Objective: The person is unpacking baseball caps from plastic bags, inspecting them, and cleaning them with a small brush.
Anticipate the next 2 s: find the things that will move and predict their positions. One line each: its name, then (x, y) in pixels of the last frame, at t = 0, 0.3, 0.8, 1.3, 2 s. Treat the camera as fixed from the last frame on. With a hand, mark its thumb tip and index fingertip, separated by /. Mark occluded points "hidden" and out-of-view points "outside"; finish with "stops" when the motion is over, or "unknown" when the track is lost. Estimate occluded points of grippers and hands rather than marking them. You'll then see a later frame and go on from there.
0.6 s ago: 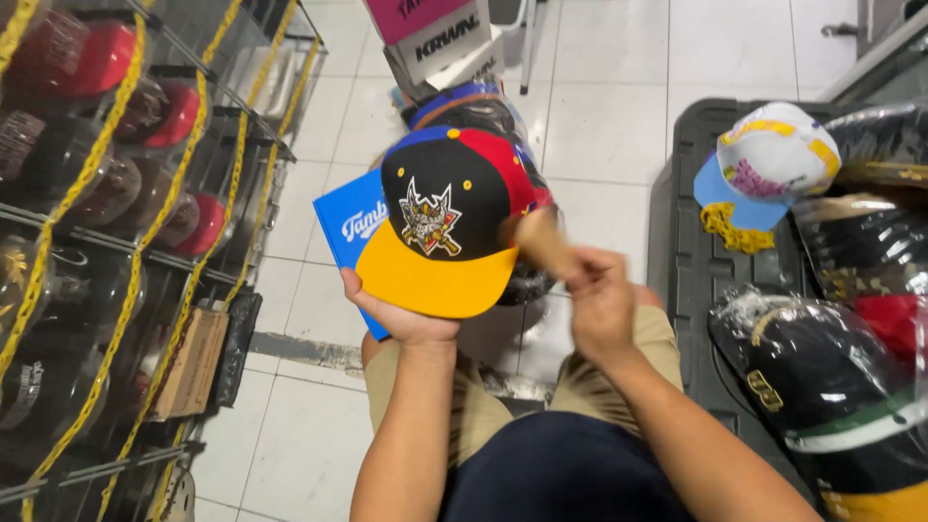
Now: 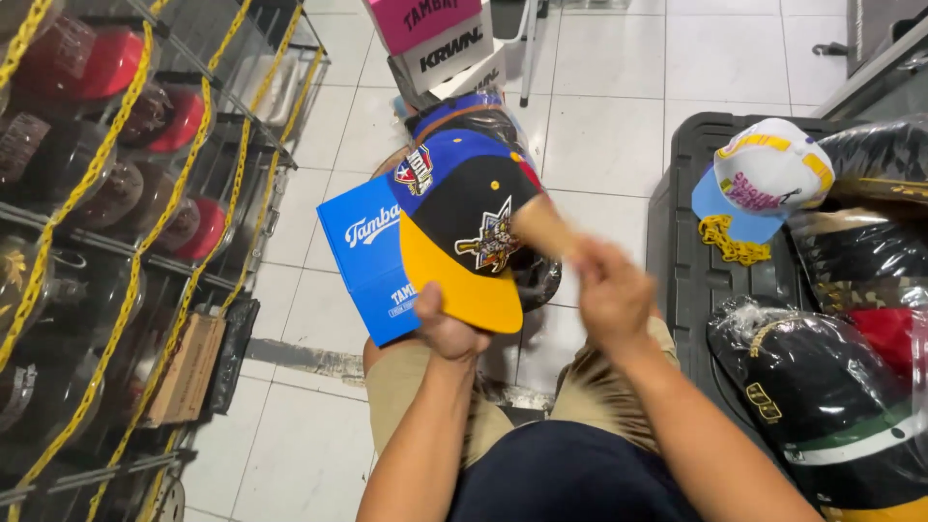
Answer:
multicolored baseball cap with yellow brim: (464, 220) (490, 198) (493, 233) (518, 235) (454, 213)
small wooden brush: (544, 231) (519, 240) (520, 200) (613, 157) (718, 383)
left hand: (430, 290)/(447, 245) (533, 334)/(492, 248) (554, 360)/(505, 270) (567, 377)/(547, 296) (480, 322)/(467, 270)
right hand: (564, 258)/(581, 247) (552, 259)/(571, 236) (566, 207)/(577, 186) (643, 187)/(650, 175) (714, 427)/(711, 407)

